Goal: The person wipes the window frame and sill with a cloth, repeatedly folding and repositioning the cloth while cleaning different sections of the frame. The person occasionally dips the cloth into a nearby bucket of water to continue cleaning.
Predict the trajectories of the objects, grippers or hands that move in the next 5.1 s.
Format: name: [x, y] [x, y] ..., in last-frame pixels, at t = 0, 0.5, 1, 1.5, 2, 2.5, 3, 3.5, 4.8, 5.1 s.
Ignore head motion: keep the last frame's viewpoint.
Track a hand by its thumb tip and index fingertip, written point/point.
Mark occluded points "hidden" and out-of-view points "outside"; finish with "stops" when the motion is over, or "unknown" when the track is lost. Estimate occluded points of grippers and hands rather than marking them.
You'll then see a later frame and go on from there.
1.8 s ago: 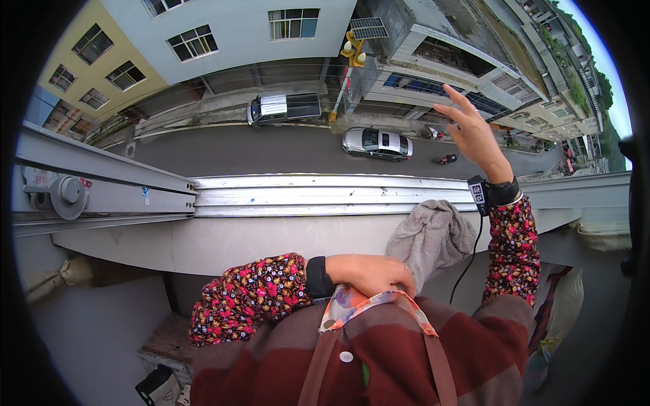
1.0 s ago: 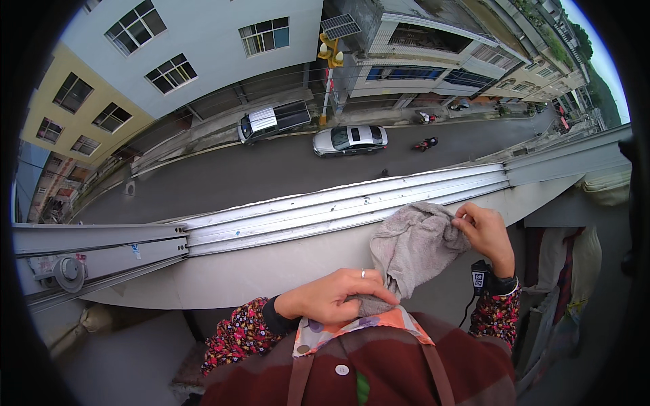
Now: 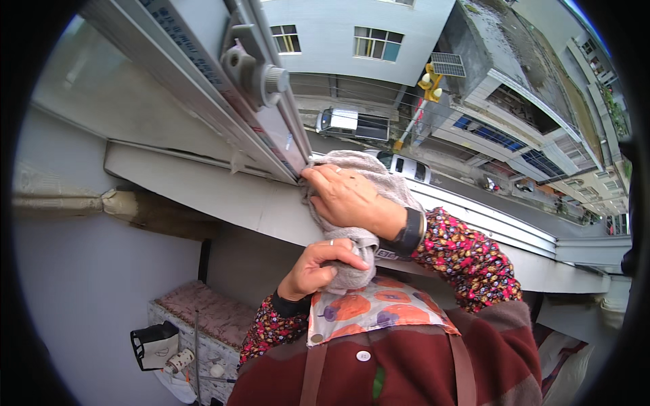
grey cleaning cloth: [355, 211] [419, 237] [494, 253] [344, 221] [381, 217] [498, 247] [404, 220] [362, 232] [497, 269] [488, 256]
left hand: [331, 278]/[365, 267] [387, 288]/[424, 294] [444, 294]/[481, 285] [343, 284]/[383, 267] [365, 288]/[410, 286] [458, 290]/[488, 287] [365, 282]/[405, 271] [327, 270]/[359, 261] [488, 282]/[510, 268] [473, 256]/[504, 252]
right hand: [315, 200]/[307, 176] [415, 217]/[416, 201] [523, 230]/[523, 228] [335, 178]/[325, 166] [395, 188]/[387, 180] [527, 228]/[526, 223] [419, 163]/[421, 162] [335, 210]/[336, 186] [531, 228]/[534, 232] [519, 220]/[520, 221]

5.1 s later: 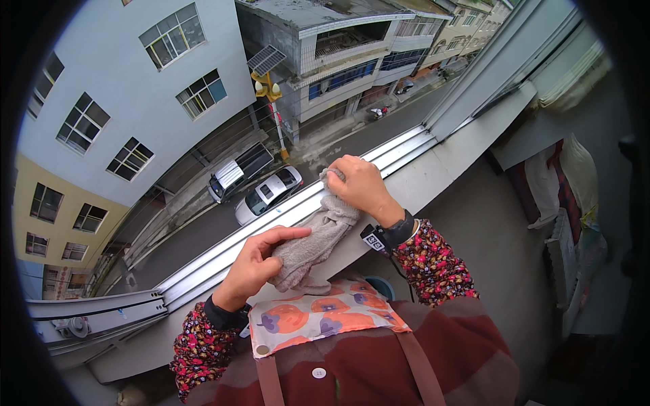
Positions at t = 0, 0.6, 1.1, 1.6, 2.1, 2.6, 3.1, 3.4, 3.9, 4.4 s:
grey cleaning cloth: [318, 239] [367, 203] [346, 219] [299, 245] [263, 275] [354, 232] [368, 199] [321, 173] [248, 116] [159, 160]
left hand: [281, 267]/[315, 232] [326, 245]/[341, 215] [187, 244]/[186, 226] [208, 306]/[208, 298] [201, 324]/[199, 317] [269, 261]/[279, 247] [358, 234]/[364, 210] [259, 130]/[269, 117] [198, 54]/[215, 52] [41, 137]/[55, 118]
right hand: [336, 171]/[341, 168] [399, 143]/[407, 148] [344, 169]/[350, 166] [254, 244]/[245, 238] [219, 284]/[215, 280] [347, 202]/[341, 197] [404, 184]/[407, 182] [405, 182]/[409, 182] [311, 118]/[312, 100] [223, 133]/[220, 124]

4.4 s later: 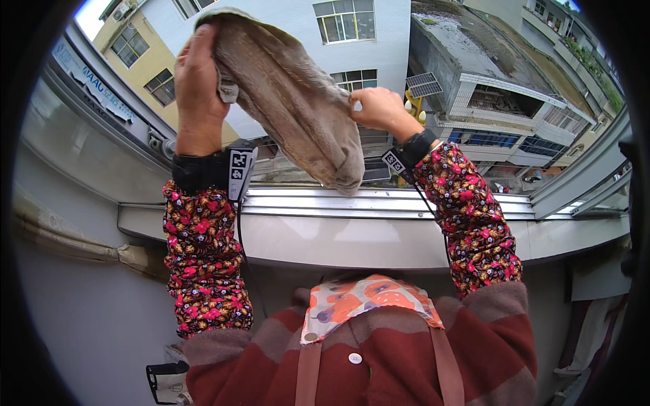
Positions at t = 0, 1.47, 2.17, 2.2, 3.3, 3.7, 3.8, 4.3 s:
grey cleaning cloth: [289, 101] [284, 230] [478, 206] [485, 206] [339, 229] [346, 169] [342, 171] [337, 136]
left hand: [205, 27]/[222, 23] [242, 252]/[242, 225] [435, 229]/[442, 189] [446, 225]/[451, 185] [285, 229]/[296, 197] [273, 182]/[266, 149] [261, 164]/[253, 133] [227, 139]/[215, 118]
right hand: [352, 115]/[353, 107] [282, 223]/[278, 212] [525, 205]/[524, 200] [543, 208]/[541, 201] [388, 215]/[397, 205] [429, 136]/[438, 135] [454, 125]/[461, 132] [475, 130]/[480, 132]

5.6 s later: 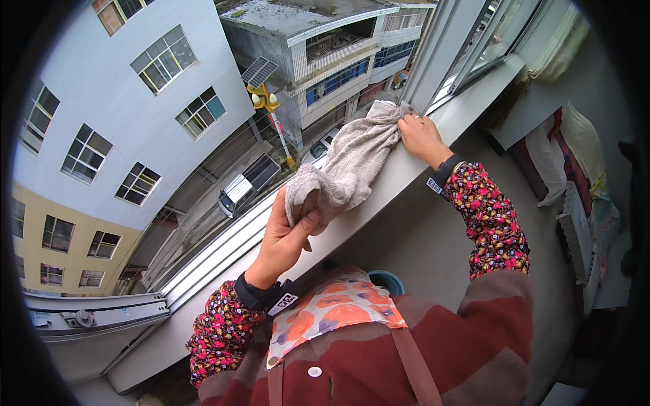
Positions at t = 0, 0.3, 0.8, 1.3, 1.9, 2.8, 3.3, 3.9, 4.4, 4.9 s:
grey cleaning cloth: [348, 164] [318, 189] [199, 249] [226, 243] [363, 162] [365, 165] [324, 188] [290, 173] [242, 201] [190, 201]
left hand: [311, 215]/[300, 178] [261, 251]/[244, 222] [183, 310]/[152, 297] [201, 284]/[173, 264] [363, 152]/[365, 106] [389, 132]/[400, 122] [338, 190]/[342, 157] [299, 162]/[308, 147] [264, 198]/[267, 189] [206, 199]/[200, 186]
right hand: [404, 131]/[405, 131] [390, 139]/[394, 138] [230, 113]/[234, 110] [282, 175]/[275, 160] [422, 225]/[419, 224] [355, 198]/[359, 184] [399, 226]/[403, 221] [403, 345]/[405, 345] [385, 395]/[383, 394] outside

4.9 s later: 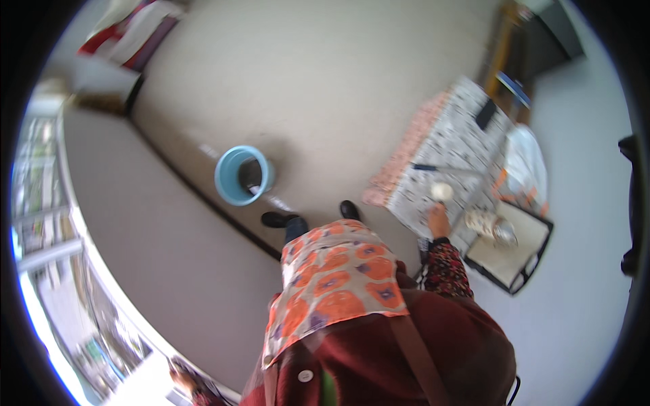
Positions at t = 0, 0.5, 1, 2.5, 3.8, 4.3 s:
grey cleaning cloth: [181, 369] [196, 370] [207, 371] [126, 281] [122, 361] [122, 378]
small red-handled screwdriver: [331, 190] [259, 182] [208, 177] [76, 251] hidden hidden
left hand: [171, 360]/[173, 363] [184, 369]/[182, 367] [201, 363]/[196, 362] [108, 261]/[105, 256] [128, 393]/[120, 380] outside
right hand: [432, 208]/[435, 206] [421, 218]/[424, 215] [229, 168]/[229, 164] [107, 225]/[103, 223] [131, 331]/[138, 339] [102, 354]/[101, 352]

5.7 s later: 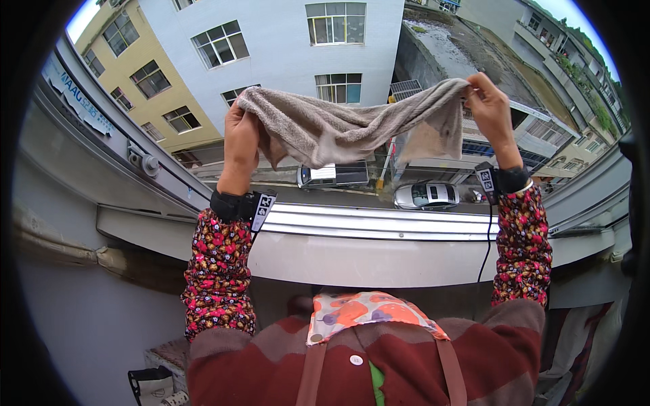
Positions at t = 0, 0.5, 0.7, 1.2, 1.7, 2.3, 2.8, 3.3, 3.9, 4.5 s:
grey cleaning cloth: [350, 124] [358, 243] [309, 268] [263, 268] [262, 291] [268, 265] [268, 268] [265, 262] [270, 262] [274, 259]
small red-handled screwdriver: hidden hidden hidden [285, 227] [280, 252] [266, 200] [263, 213] [241, 205] [238, 208] [240, 215]
left hand: [251, 100]/[262, 92] [373, 283]/[373, 227] [290, 266]/[294, 244] [241, 280]/[242, 257] [214, 311]/[222, 280] [252, 292]/[226, 276] [246, 289]/[220, 271] [247, 277]/[225, 260] [256, 274]/[242, 254] [260, 274]/[248, 255]
right hand: [464, 87]/[465, 87] [328, 187]/[331, 172] [282, 206]/[258, 163] [277, 242]/[291, 234] [285, 258]/[278, 247] [276, 206]/[265, 197] [269, 215]/[261, 211] [253, 213]/[249, 210] [254, 216]/[250, 213] [249, 218]/[247, 215]

